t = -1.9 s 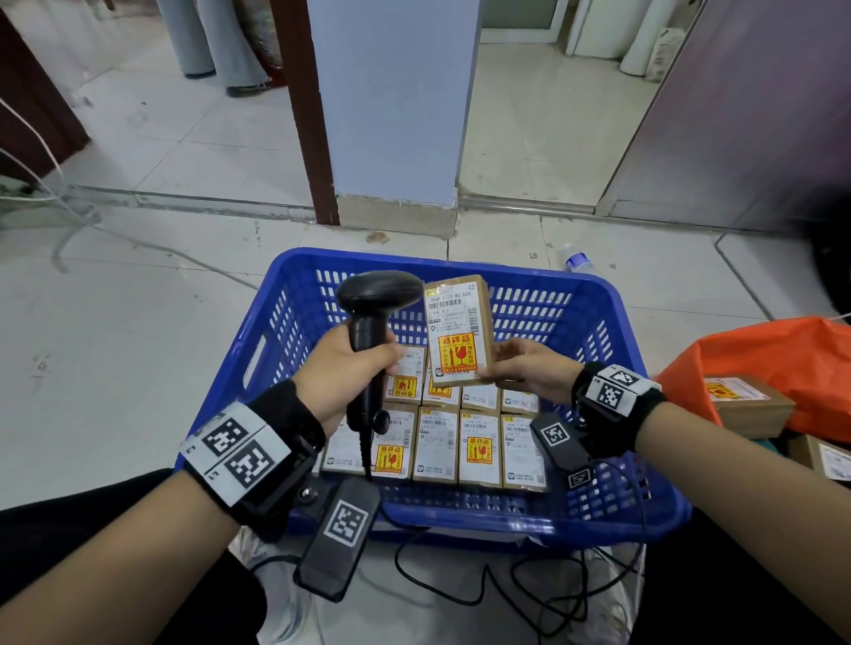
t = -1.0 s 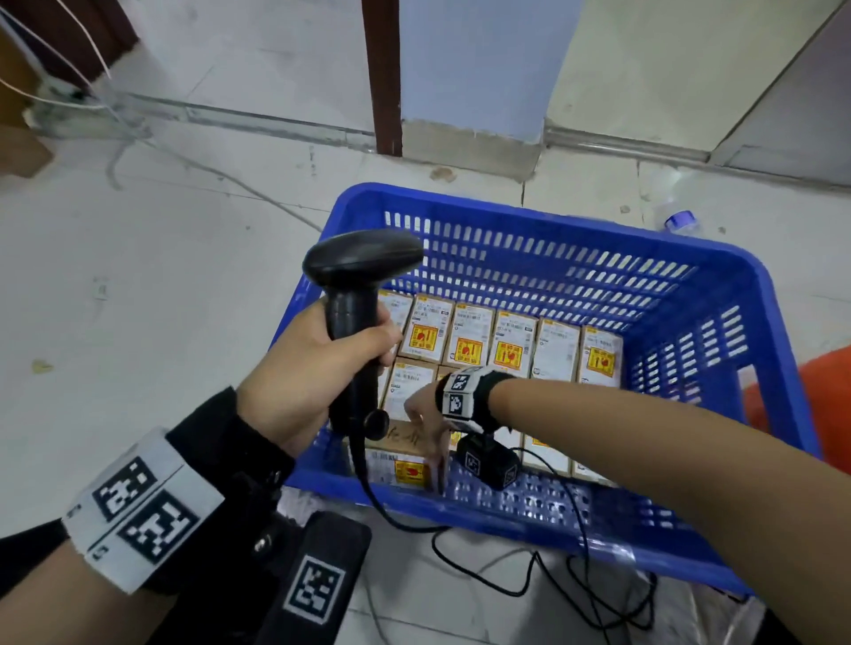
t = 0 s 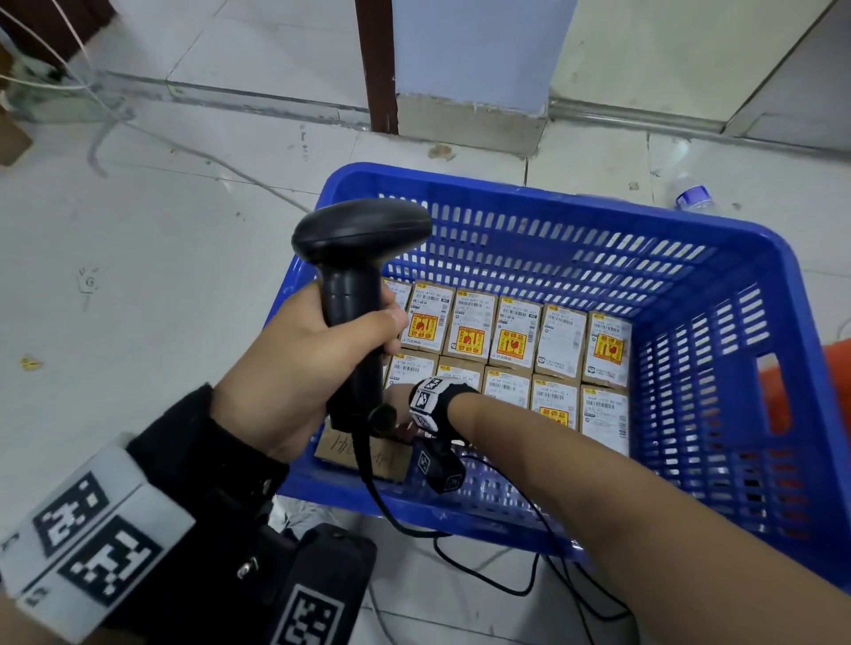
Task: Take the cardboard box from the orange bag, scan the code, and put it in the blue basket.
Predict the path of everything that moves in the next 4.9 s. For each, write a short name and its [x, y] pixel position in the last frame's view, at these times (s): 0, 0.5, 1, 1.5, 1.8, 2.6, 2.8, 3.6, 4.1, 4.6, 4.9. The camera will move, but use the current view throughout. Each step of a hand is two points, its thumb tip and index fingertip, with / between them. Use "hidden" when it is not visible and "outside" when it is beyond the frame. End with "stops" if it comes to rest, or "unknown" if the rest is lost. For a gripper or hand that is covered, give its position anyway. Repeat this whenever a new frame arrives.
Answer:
black handheld barcode scanner: [354, 295] [497, 306] outside outside outside outside outside [747, 342] [566, 339] [537, 351] [531, 356]
small cardboard box with white label and yellow sticker: [363, 451] [385, 456] stops
small cardboard box with white label: hidden hidden outside outside outside outside outside hidden [818, 377] [749, 382] [743, 384]
left hand: [403, 309]/[401, 303] [547, 332]/[541, 323] outside outside outside outside outside [807, 398]/[780, 369] [600, 367]/[600, 365] [575, 378]/[570, 376] [566, 381]/[566, 379]
right hand: [388, 425]/[394, 427] [516, 359]/[521, 366] outside outside outside outside outside [838, 369]/[836, 335] [633, 322]/[634, 297] [614, 329]/[618, 293] [612, 331]/[617, 297]

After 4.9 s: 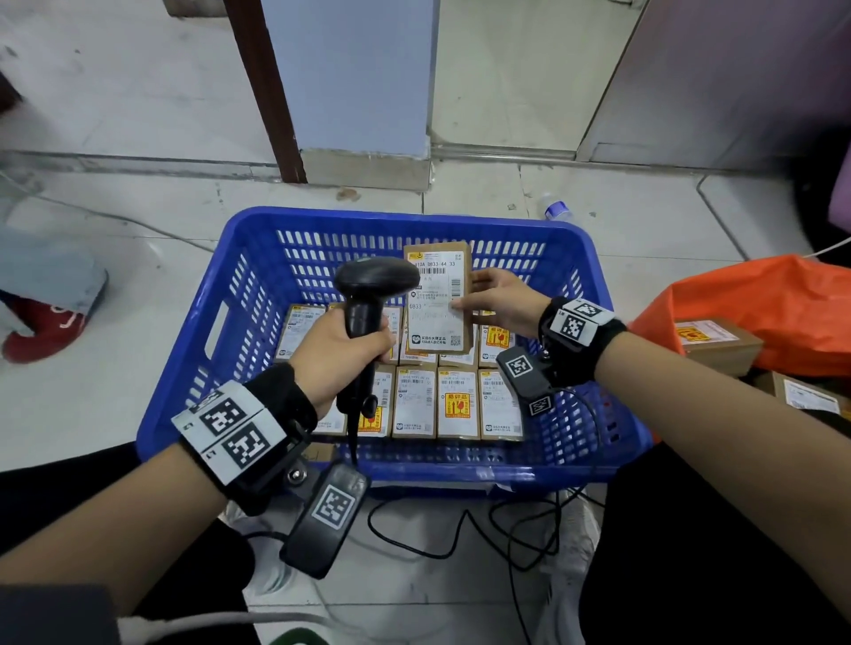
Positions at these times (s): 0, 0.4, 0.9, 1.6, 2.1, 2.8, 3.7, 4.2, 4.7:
black handheld barcode scanner: [363, 321] [330, 305] [278, 293] [290, 290] [379, 294] [713, 349] [745, 374] [715, 377] [746, 379]
small cardboard box with white label: [437, 298] [413, 379] [349, 431] [341, 435] [386, 442] stops
left hand: [392, 336]/[390, 334] [362, 318]/[359, 317] [313, 298]/[308, 295] [324, 297]/[321, 290] [415, 310]/[412, 303] [753, 389]/[741, 380] [780, 409]/[775, 402] [739, 406]/[738, 400] [777, 408]/[761, 403]
right hand: [453, 308]/[462, 284] [422, 389]/[409, 352] [376, 451]/[354, 419] [354, 432]/[358, 430] [423, 375]/[427, 378] [827, 355]/[834, 357] outside unknown

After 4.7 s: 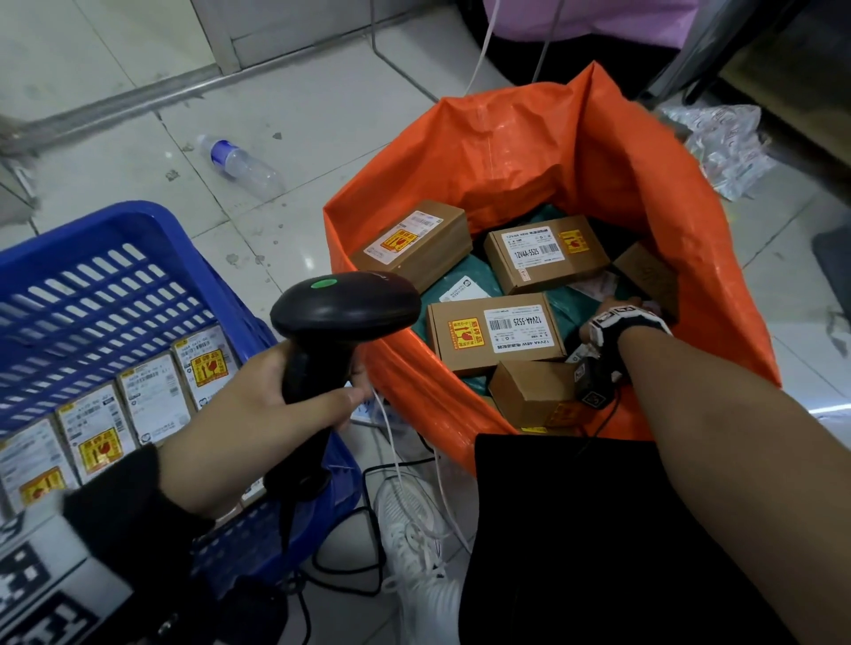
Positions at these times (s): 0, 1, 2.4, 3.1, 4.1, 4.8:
black handheld barcode scanner: [320, 370] [165, 403] outside outside outside outside
small cardboard box with two yellow stickers: [539, 396] [526, 373] outside outside outside outside
left hand: [370, 390]/[364, 381] [258, 446]/[260, 406] outside outside outside outside
right hand: [593, 336]/[611, 311] [523, 356]/[558, 349] outside outside outside/[28, 466] outside/[51, 453]

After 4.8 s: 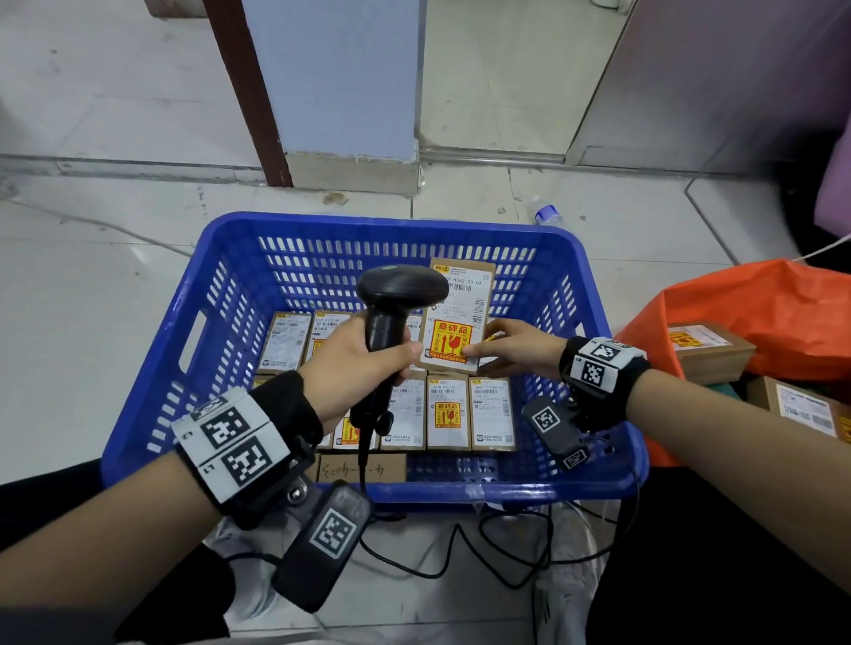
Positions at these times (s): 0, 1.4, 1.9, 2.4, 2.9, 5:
black handheld barcode scanner: [386, 332] [342, 340] [321, 339] [321, 342] [375, 327] [753, 372]
small cardboard box with two yellow stickers: [456, 315] [455, 390] [435, 459] [444, 473] [453, 471] [453, 471]
left hand: [421, 347]/[412, 344] [378, 356]/[372, 350] [355, 351]/[348, 344] [355, 352]/[349, 346] [412, 342]/[408, 334] [798, 403]/[774, 390]
right hand: [463, 353]/[473, 340] [487, 404]/[489, 367] [468, 457]/[457, 436] [469, 476]/[472, 457] [484, 414]/[490, 412] [789, 545]/[779, 538]

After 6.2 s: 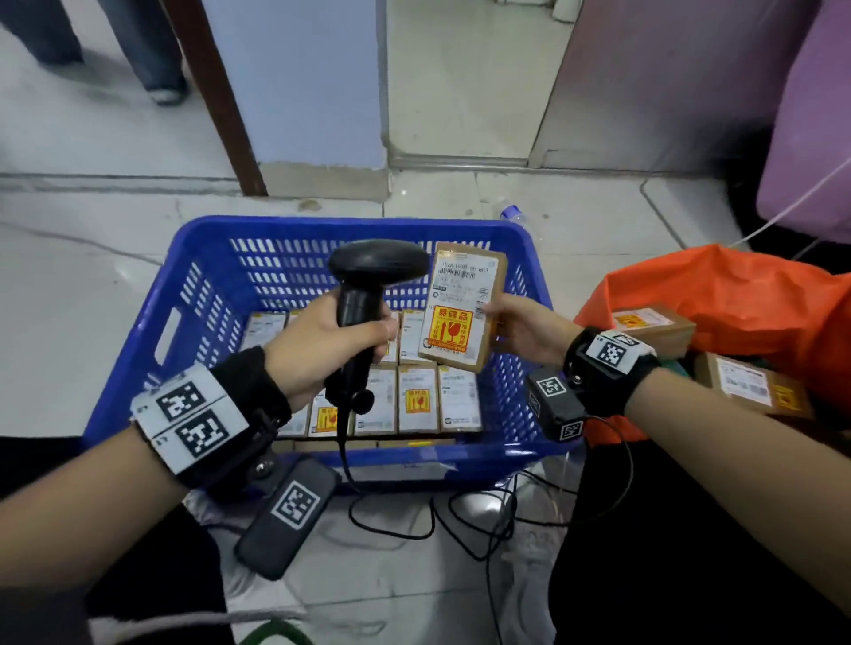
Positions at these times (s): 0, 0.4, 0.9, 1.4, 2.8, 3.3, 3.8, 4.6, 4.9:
black handheld barcode scanner: [360, 310] [335, 325] [331, 336] [327, 328] [269, 307] [192, 318] [210, 314] [496, 285] [611, 297]
small cardboard box with white label and yellow sticker: [461, 306] [407, 315] [394, 322] [458, 319] [359, 334] [269, 307] [248, 301] [258, 329] [258, 329]
left hand: [396, 327]/[391, 317] [367, 339]/[363, 330] [364, 349]/[360, 343] [359, 341]/[355, 332] [307, 313]/[303, 308] [231, 320]/[233, 325] [247, 315]/[248, 315] [529, 306]/[529, 300] [653, 323]/[636, 320]
right hand: [476, 312]/[461, 304] [428, 324]/[423, 311] [415, 328]/[410, 315] [465, 329]/[476, 295] [370, 338]/[380, 302] [287, 318]/[298, 319] [293, 327]/[291, 322] [610, 319]/[607, 309] [737, 336]/[733, 338]

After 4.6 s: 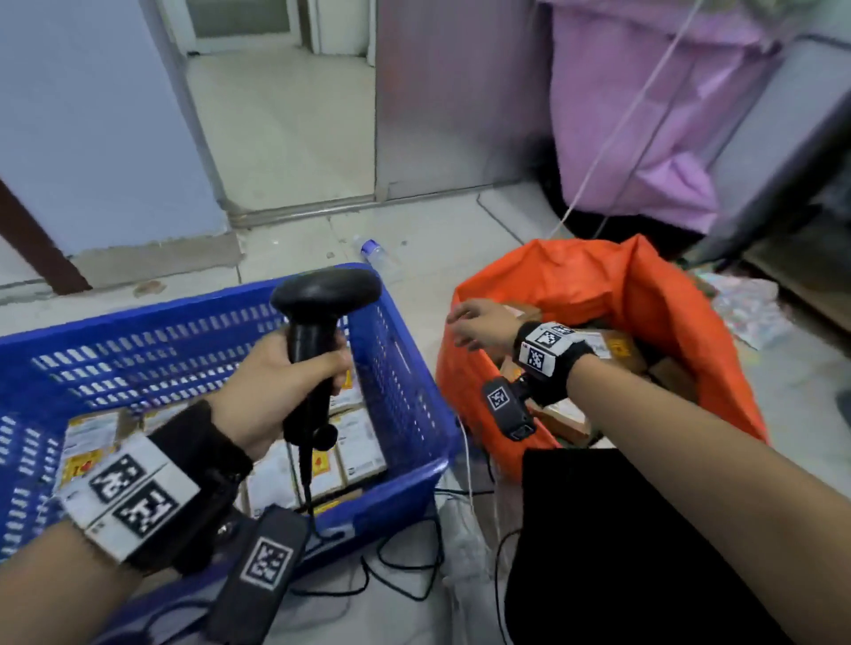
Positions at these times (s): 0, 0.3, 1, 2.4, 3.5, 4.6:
black handheld barcode scanner: [314, 343] [419, 326] [466, 337] [418, 330] [176, 403] [117, 398]
flat cardboard box with 12V4A barcode label: [565, 415] [565, 415] [544, 398] [545, 320] [289, 372] [242, 364]
left hand: [352, 353]/[349, 349] [457, 339]/[448, 339] [501, 349]/[486, 348] [454, 342]/[444, 338] [219, 403]/[211, 397] [170, 409]/[150, 365]
right hand: [456, 332]/[451, 324] [559, 316]/[556, 319] [578, 409]/[589, 404] [563, 324]/[572, 334] [312, 410]/[309, 409] [221, 417]/[225, 409]

